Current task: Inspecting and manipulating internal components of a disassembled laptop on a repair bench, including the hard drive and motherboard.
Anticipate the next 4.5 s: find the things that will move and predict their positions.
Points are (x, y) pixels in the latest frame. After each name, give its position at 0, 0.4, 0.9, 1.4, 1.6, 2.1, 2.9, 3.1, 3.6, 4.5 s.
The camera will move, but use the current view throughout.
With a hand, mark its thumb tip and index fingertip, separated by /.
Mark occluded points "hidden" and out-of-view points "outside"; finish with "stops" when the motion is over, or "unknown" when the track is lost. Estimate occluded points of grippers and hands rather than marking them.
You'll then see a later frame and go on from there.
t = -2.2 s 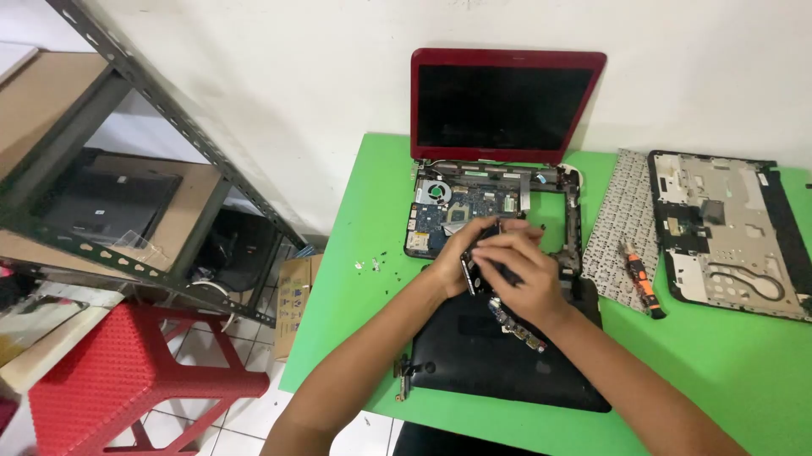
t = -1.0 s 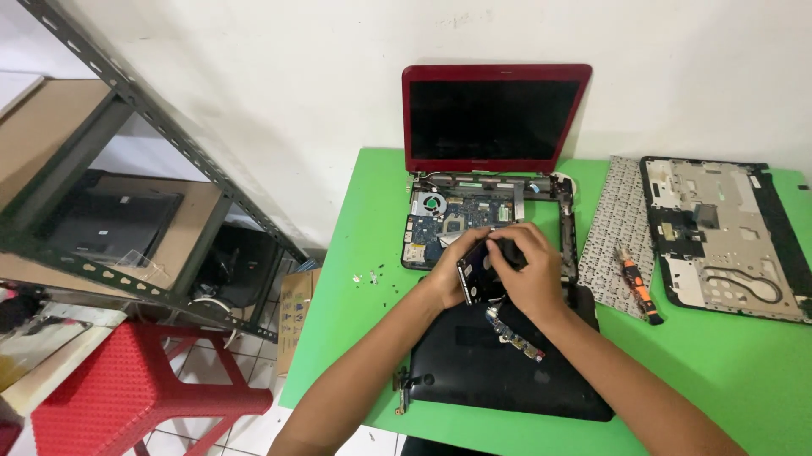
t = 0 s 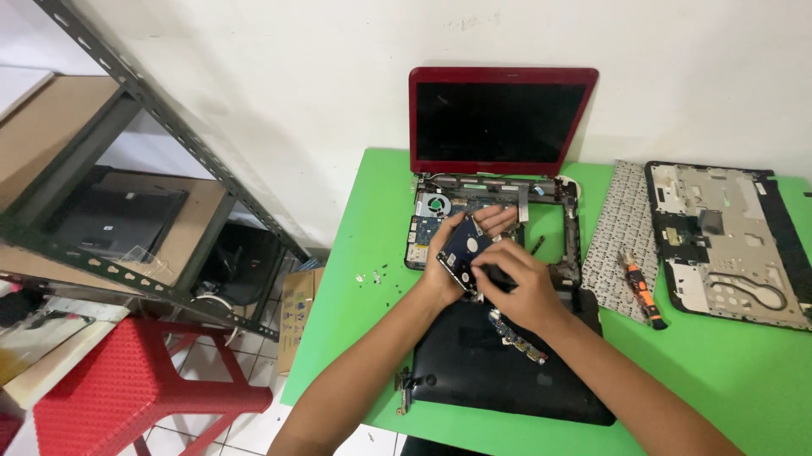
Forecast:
laptop hard drive: (464, 251) (464, 251) (474, 260) (476, 263) (475, 261) (478, 264) (481, 271) (478, 270) (472, 260) (476, 267)
small black cloth: (499, 277) (498, 276) (516, 255) (518, 253) (489, 295) (491, 292) (518, 255) (503, 270) (512, 254) (512, 258)
left hand: (460, 215)/(499, 207) (458, 213)/(492, 211) (477, 225)/(515, 220) (484, 224)/(505, 229) (487, 225)/(531, 225) (488, 227)/(533, 235) (495, 232)/(510, 246) (504, 223)/(520, 240) (476, 221)/(509, 216) (479, 234)/(503, 240)
right hand: (472, 266)/(467, 262) (472, 267)/(472, 262) (497, 238)/(497, 234) (498, 237)/(499, 231) (463, 286)/(459, 282) (467, 280)/(463, 273) (502, 240)/(505, 236) (482, 257)/(484, 251) (493, 240)/(499, 237) (495, 243)/(495, 237)

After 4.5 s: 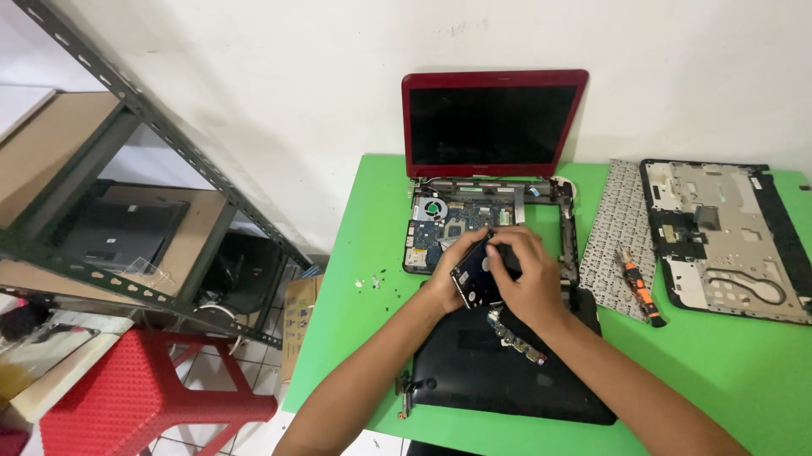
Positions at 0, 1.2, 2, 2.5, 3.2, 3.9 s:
small black cloth: (507, 260) (483, 301) (497, 276) (491, 286) (496, 285) (504, 273)
left hand: (476, 237)/(500, 242) (488, 231)/(520, 234) (489, 225)/(510, 236) (485, 226)/(507, 238) (497, 240)/(514, 242) (506, 279)/(506, 252)
right hand: (491, 245)/(490, 239) (463, 291)/(461, 287) (475, 263)/(476, 255) (468, 276)/(466, 270) (473, 274)/(470, 267) (488, 257)/(485, 255)

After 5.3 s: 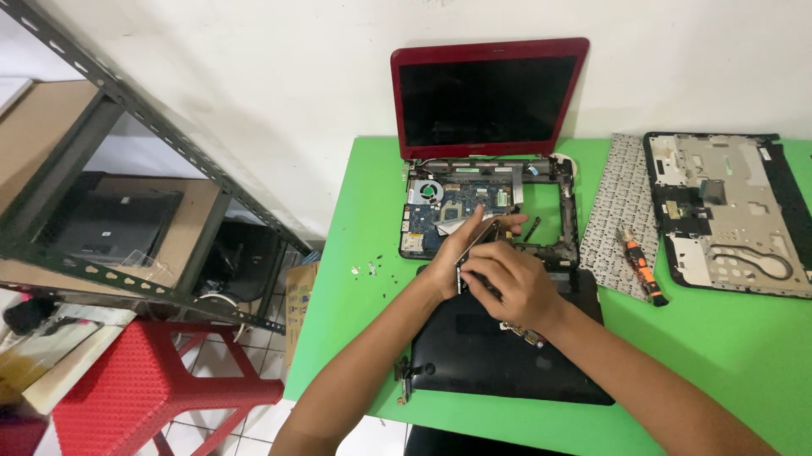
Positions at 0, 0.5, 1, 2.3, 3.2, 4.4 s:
small black cloth: (486, 284) (518, 236) (515, 237) (517, 242) (493, 283) (529, 231)
right hand: (463, 270)/(460, 266) (502, 220)/(503, 216) (497, 220)/(498, 219) (499, 219)/(495, 223) (467, 265)/(464, 265) (513, 209)/(507, 211)

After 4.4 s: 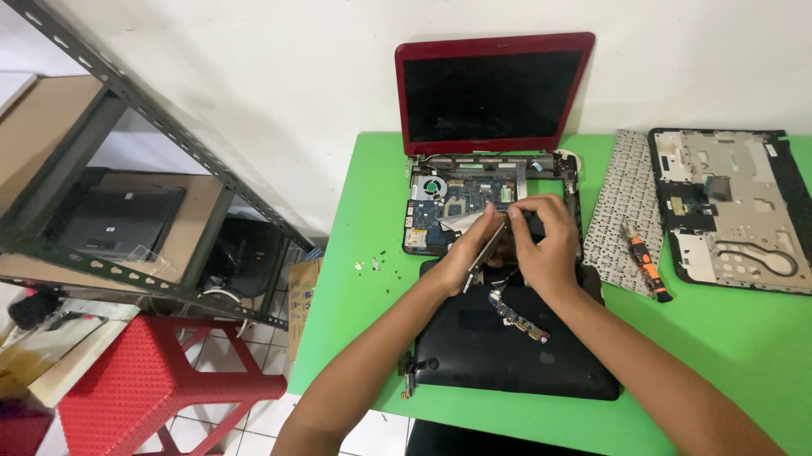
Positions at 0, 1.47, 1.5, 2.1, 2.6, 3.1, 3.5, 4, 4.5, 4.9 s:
laptop hard drive: (486, 252) (472, 254) (471, 254) (468, 247) (466, 237) (463, 230) (468, 244) (462, 242) (455, 236) (448, 232)
small black cloth: (533, 227) (489, 260) (489, 261) (505, 251) (480, 274) (499, 260) (501, 267) (484, 289) (483, 286) (480, 265)
left hand: (491, 206)/(523, 222) (480, 196)/(528, 212) (479, 196)/(530, 211) (467, 195)/(514, 208) (469, 198)/(490, 212) (482, 209)/(459, 183) (469, 213)/(465, 201) (458, 203)/(464, 206) (445, 202)/(456, 201) (432, 207)/(455, 206)
right hand: (518, 205)/(511, 207) (474, 248)/(469, 234) (472, 252)/(466, 235) (489, 227)/(477, 211) (457, 274)/(448, 269) (482, 255)/(474, 246) (484, 256)/(470, 256) (468, 272)/(463, 276) (463, 275)/(459, 276) (476, 243)/(467, 241)

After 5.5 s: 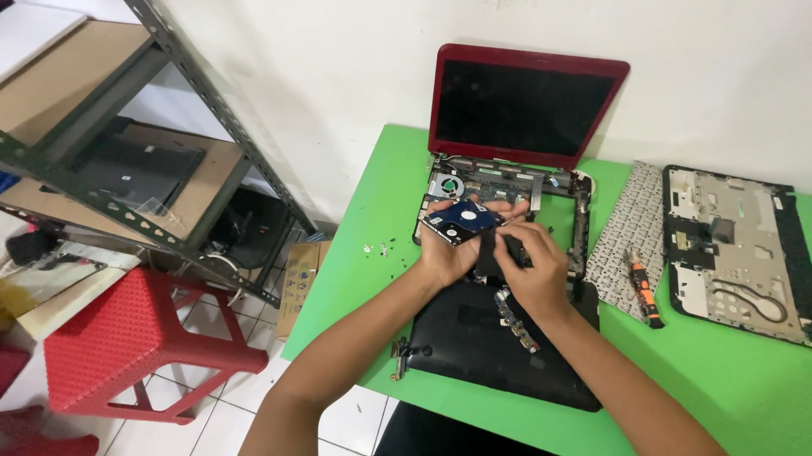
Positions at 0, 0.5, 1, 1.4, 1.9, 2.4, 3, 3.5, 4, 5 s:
laptop hard drive: (462, 222) (465, 225) (466, 226) (469, 229) (473, 239) (471, 239) (472, 240) stops
left hand: (449, 201)/(477, 197) (450, 204)/(478, 200) (454, 204)/(479, 199) (460, 203)/(484, 198) (475, 213)/(509, 202) (473, 210)/(508, 199) (474, 212)/(509, 200) (474, 212)/(506, 198) (479, 217)/(508, 203) (495, 217)/(523, 210)
right hand: (497, 234)/(496, 230) (490, 241)/(486, 237) (494, 239)/(492, 235) (486, 250)/(481, 246) (493, 241)/(486, 234) (488, 243)/(486, 233) (504, 235)/(495, 221) (501, 238)/(487, 224) (500, 238)/(487, 229) (501, 240)/(489, 233)

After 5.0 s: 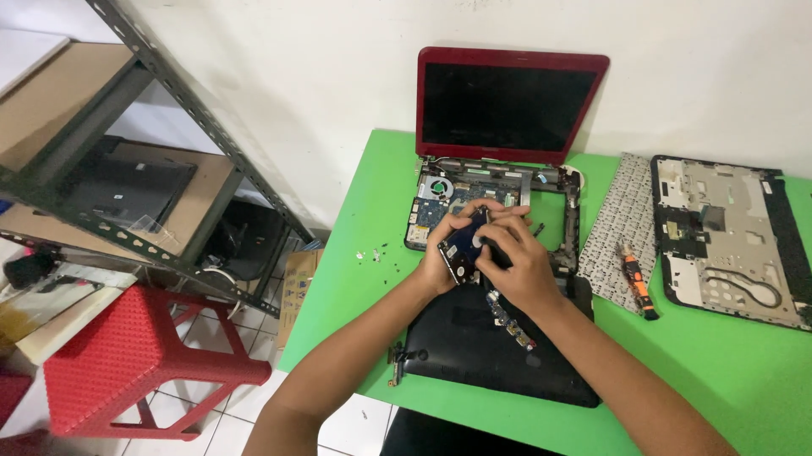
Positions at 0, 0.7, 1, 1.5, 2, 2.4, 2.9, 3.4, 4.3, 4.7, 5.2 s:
laptop hard drive: (464, 244) (464, 245) (463, 244) (468, 249) (469, 249) (469, 249) (473, 253) (471, 251) (515, 218) (516, 227) (505, 214)
small black cloth: (497, 255) (497, 254) (498, 255) (501, 253) (501, 254) (502, 253) (501, 259) (498, 251) (540, 234) (533, 238) (515, 256)
left hand: (481, 218)/(508, 210) (470, 219)/(500, 206) (465, 217)/(498, 203) (474, 220)/(506, 203) (470, 224)/(501, 207) (470, 225)/(498, 210) (475, 228)/(501, 211) (475, 222)/(494, 214) (502, 227)/(493, 204) (502, 229)/(497, 212) (481, 214)/(493, 202)
right hand: (489, 240)/(477, 234) (488, 241)/(476, 231) (489, 241)/(482, 234) (484, 234)/(483, 230) (482, 238)/(484, 234) (487, 235)/(487, 231) (482, 243)/(482, 238) (500, 229)/(488, 222) (550, 207)/(550, 197) (555, 203)/(541, 189) (523, 229)/(515, 216)

